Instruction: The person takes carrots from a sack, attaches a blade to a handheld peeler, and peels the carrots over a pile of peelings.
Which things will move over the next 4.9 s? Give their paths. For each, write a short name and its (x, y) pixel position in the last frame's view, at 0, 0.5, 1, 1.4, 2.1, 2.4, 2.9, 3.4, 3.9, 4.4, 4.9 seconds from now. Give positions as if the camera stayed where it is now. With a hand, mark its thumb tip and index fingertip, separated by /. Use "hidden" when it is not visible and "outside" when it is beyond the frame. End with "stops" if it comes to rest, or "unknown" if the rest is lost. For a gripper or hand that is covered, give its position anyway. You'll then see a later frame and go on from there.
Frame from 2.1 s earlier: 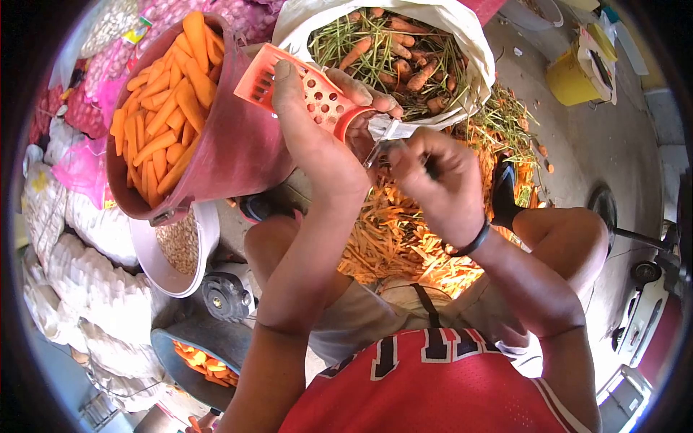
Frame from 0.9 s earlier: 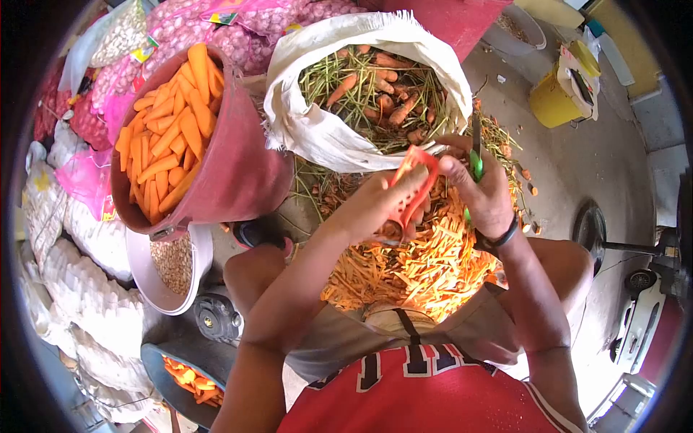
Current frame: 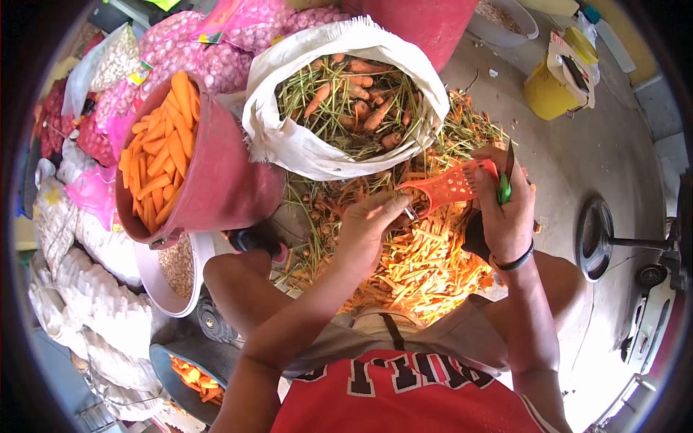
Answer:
orange plastic peeler: (444, 188) (464, 193) (390, 252) (304, 355) (315, 314) (308, 328) (431, 242) (429, 222) (414, 254) (404, 271) (381, 264)
green-handled knife: (506, 181) (513, 184) (495, 330) (406, 375) (389, 347) (404, 382) (467, 212) (442, 204) (428, 225) (413, 240) (415, 245)
slender carrot: (378, 115) (378, 115) (378, 115) (378, 115) (378, 115) (378, 115) (378, 115) (384, 109) (375, 227) (372, 256) (365, 278)
left hand: (399, 201)/(407, 197) (438, 223)/(426, 199) (431, 247)/(448, 250) (295, 351)/(347, 344) (303, 308)/(351, 310) (300, 323)/(342, 321) (426, 249)/(411, 227) (382, 122)/(371, 127) (369, 221)/(373, 208) (368, 250)/(368, 230) (370, 252)/(381, 236)
right hand: (479, 173)/(478, 155) (494, 180)/(495, 165) (507, 321)/(487, 322) (400, 360)/(399, 363) (379, 346)/(385, 351) (399, 366)/(397, 370) (448, 224)/(454, 209) (441, 209)/(441, 200) (422, 233)/(428, 223) (406, 254)/(413, 237) (393, 260)/(406, 230)

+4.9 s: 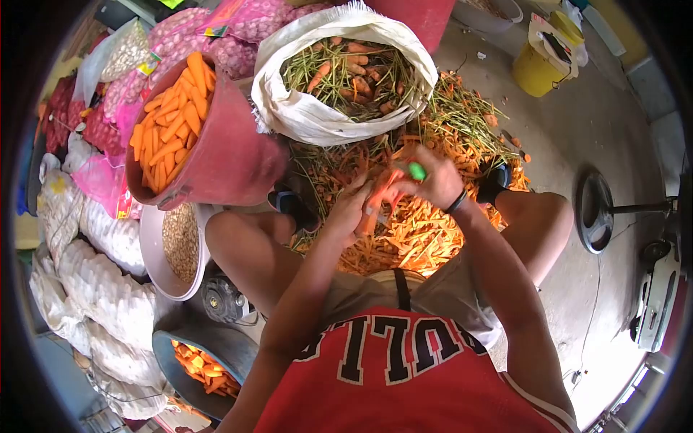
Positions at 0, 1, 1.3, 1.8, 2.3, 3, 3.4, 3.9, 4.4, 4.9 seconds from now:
orange plastic peeler: (384, 191) (417, 156) (394, 176) (406, 166) (415, 155) (383, 201) (382, 202) (404, 165) (416, 154) (396, 193)
green-handled knife: (415, 170) (446, 140) (422, 157) (433, 147) (447, 138) (408, 179) (406, 182) (432, 145) (441, 134) (403, 171)
slender carrot: (370, 212) (368, 204) (368, 211) (368, 210) (368, 211) (365, 210) (364, 208) (364, 213) (367, 212) (352, 191)
left hand: (373, 183)/(382, 171) (368, 181)/(376, 171) (369, 183)/(377, 174) (371, 184)/(378, 174) (372, 182)/(379, 176) (364, 180)/(375, 173) (365, 179)/(375, 176) (365, 183)/(375, 183) (373, 184)/(383, 184) (351, 201)/(355, 175)
right hand: (395, 186)/(405, 156) (415, 157)/(435, 133) (399, 176)/(416, 147) (406, 169)/(419, 137) (417, 152)/(439, 133) (387, 202)/(393, 171) (384, 208)/(386, 167) (405, 164)/(422, 143) (419, 151)/(440, 129) (402, 178)/(401, 164)

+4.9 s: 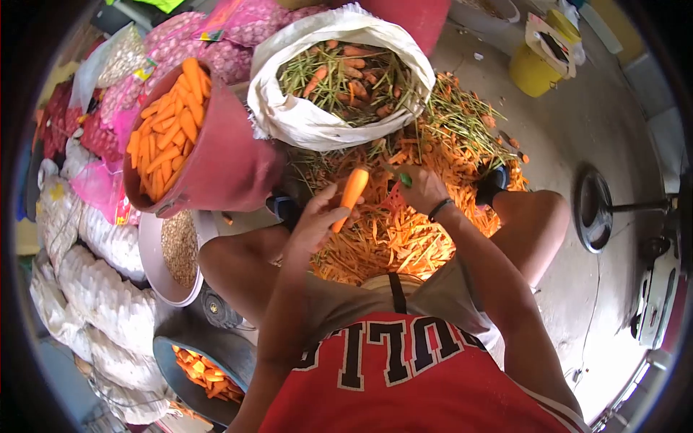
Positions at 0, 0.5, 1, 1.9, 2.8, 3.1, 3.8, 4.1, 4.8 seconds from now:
orange plastic peeler: (394, 198) (382, 208) (388, 213) (394, 235) (393, 230) (395, 223) (408, 226) (381, 197) (397, 214)
green-handled knife: (401, 176) (388, 189) (393, 193) (386, 215) (389, 209) (391, 203) (405, 204) (401, 180) (413, 193)
slender carrot: (350, 198) (362, 190) (374, 197) hidden hidden hidden hidden hidden hidden
long thick carrot: hidden hidden hidden hidden hidden hidden (344, 54) (356, 122) (380, 183)
left hand: (349, 208)/(352, 182) (372, 189)/(369, 185) (382, 200)/(379, 194) (345, 89)/(343, 87) (349, 131)/(350, 123) (355, 134)/(352, 119) (331, 38)/(327, 23) (324, 121)/(332, 108) (351, 185)/(364, 179)
right hand: (400, 183)/(398, 169) (390, 196)/(391, 184) (396, 201)/(399, 196) (397, 217)/(403, 221) (397, 211)/(397, 210) (396, 209)/(395, 205) (406, 210)/(407, 197) (395, 183)/(396, 170) (408, 201)/(408, 199)

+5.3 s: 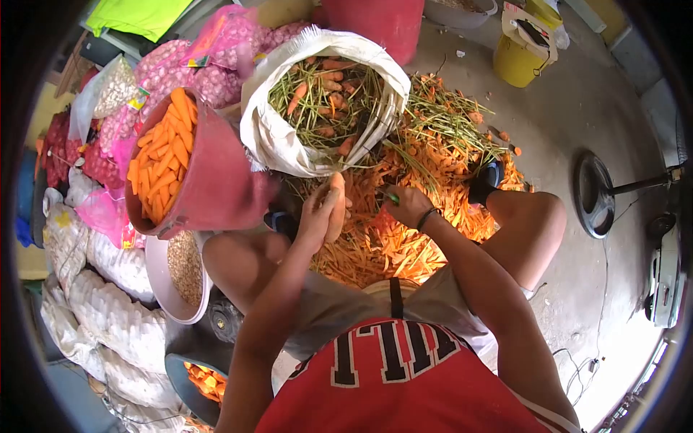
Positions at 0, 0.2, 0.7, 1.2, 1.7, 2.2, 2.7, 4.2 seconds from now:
orange plastic peeler: (383, 220) (374, 222) (385, 219) (371, 187) (389, 171) (375, 189) (352, 228) (352, 229)
green-handled knife: (389, 196) (381, 200) (390, 198) (398, 168) (415, 152) (404, 167) (373, 207) (373, 205)
long thick carrot: (336, 208) (353, 195) (346, 201) (349, 228) (349, 226) (341, 221) stops
left hand: (334, 186)/(340, 184) (355, 198)/(350, 199) (349, 195)/(348, 193) (349, 202)/(357, 191) (348, 202)/(359, 194) (337, 197)/(352, 197) (338, 192)/(351, 193) (342, 194)/(355, 195)
right hand: (387, 203)/(388, 195) (381, 205)/(380, 193) (380, 220)/(388, 194) (376, 185)/(386, 156) (388, 169)/(406, 140) (377, 186)/(388, 158) (359, 221)/(360, 188) (356, 223)/(361, 190)

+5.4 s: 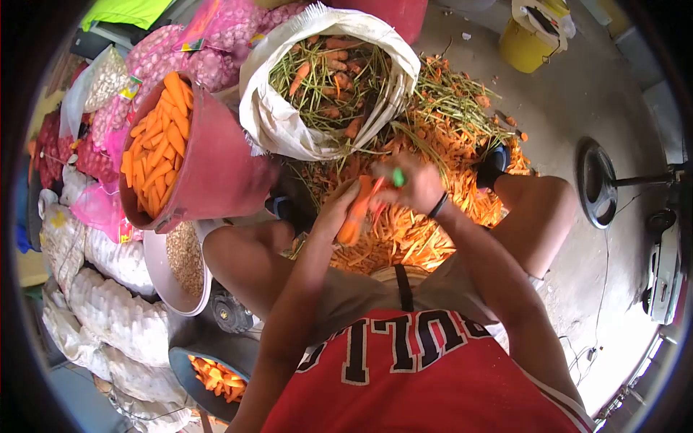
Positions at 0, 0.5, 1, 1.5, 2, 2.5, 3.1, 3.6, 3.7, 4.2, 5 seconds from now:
orange plastic peeler: (376, 197) (395, 160) (409, 166) (401, 192) (387, 212) (397, 228) (452, 172) (443, 167) (442, 166) (436, 176) (404, 204)
green-handled knife: (396, 175) (421, 138) (421, 144) (409, 172) (396, 196) (396, 200) (455, 143) (443, 137) (443, 137) (434, 146) (399, 184)
long thick carrot: (355, 212) (354, 219) (360, 218) (352, 196) (369, 193) (380, 199) (374, 209) (151, 127) hidden hidden hidden
short stubby carrot: (353, 128) (353, 128) (353, 128) (353, 128) (353, 128) (353, 128) (353, 128) (353, 128) (353, 128) (361, 123) (378, 169)
left hand: (355, 184)/(365, 181) (355, 185)/(365, 183) (368, 191)/(376, 190) (349, 210)/(361, 182) (378, 196)/(370, 187) (383, 209)/(374, 211) (381, 216)/(371, 199) (198, 116)/(212, 98) (269, 89)/(276, 88) (359, 132)/(347, 123) (382, 163)/(380, 161)
right hand: (375, 201)/(380, 166) (396, 159)/(412, 127) (406, 164)/(416, 139) (412, 175)/(408, 169) (395, 202)/(394, 187) (403, 211)/(407, 214) (456, 152)/(454, 143) (446, 149)/(446, 145) (445, 147)/(444, 142) (441, 158)/(439, 152) (414, 189)/(412, 183)

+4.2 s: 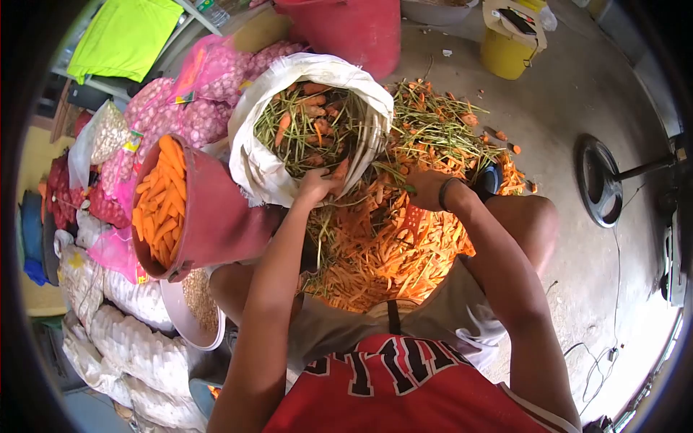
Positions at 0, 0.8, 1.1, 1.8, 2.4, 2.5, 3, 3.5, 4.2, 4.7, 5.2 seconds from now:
orange plastic peeler: (413, 218) (386, 246) (385, 229) (364, 224) (355, 220) (375, 187) (360, 217) (355, 233) (353, 241) (374, 196) (348, 248)
green-handled knife: (408, 187) (380, 227) (388, 200) (388, 195) (379, 189) (402, 161) (387, 190) (376, 206) (373, 216) (402, 170) (368, 223)
short stubby carrot: (340, 171) (348, 224) (335, 221) (328, 236) (342, 250) (340, 254) (337, 242) stops
left hand: (338, 180)/(328, 171) (350, 219)/(351, 214) (336, 215)/(333, 204) (320, 217)/(326, 207) (337, 231)/(346, 224) (337, 232)/(346, 224) (332, 226)/(341, 219) (332, 229)/(343, 221) (335, 225)/(346, 218) (337, 230)/(348, 222) (332, 222)/(344, 217)
right hand: (415, 199)/(414, 192) (393, 231)/(393, 224) (384, 212)/(384, 199) (368, 229)/(372, 190) (363, 215)/(366, 181) (376, 185)/(389, 151) (366, 216)/(370, 182) (362, 228)/(361, 197) (359, 243)/(355, 208) (374, 189)/(389, 155) (357, 246)/(354, 206)

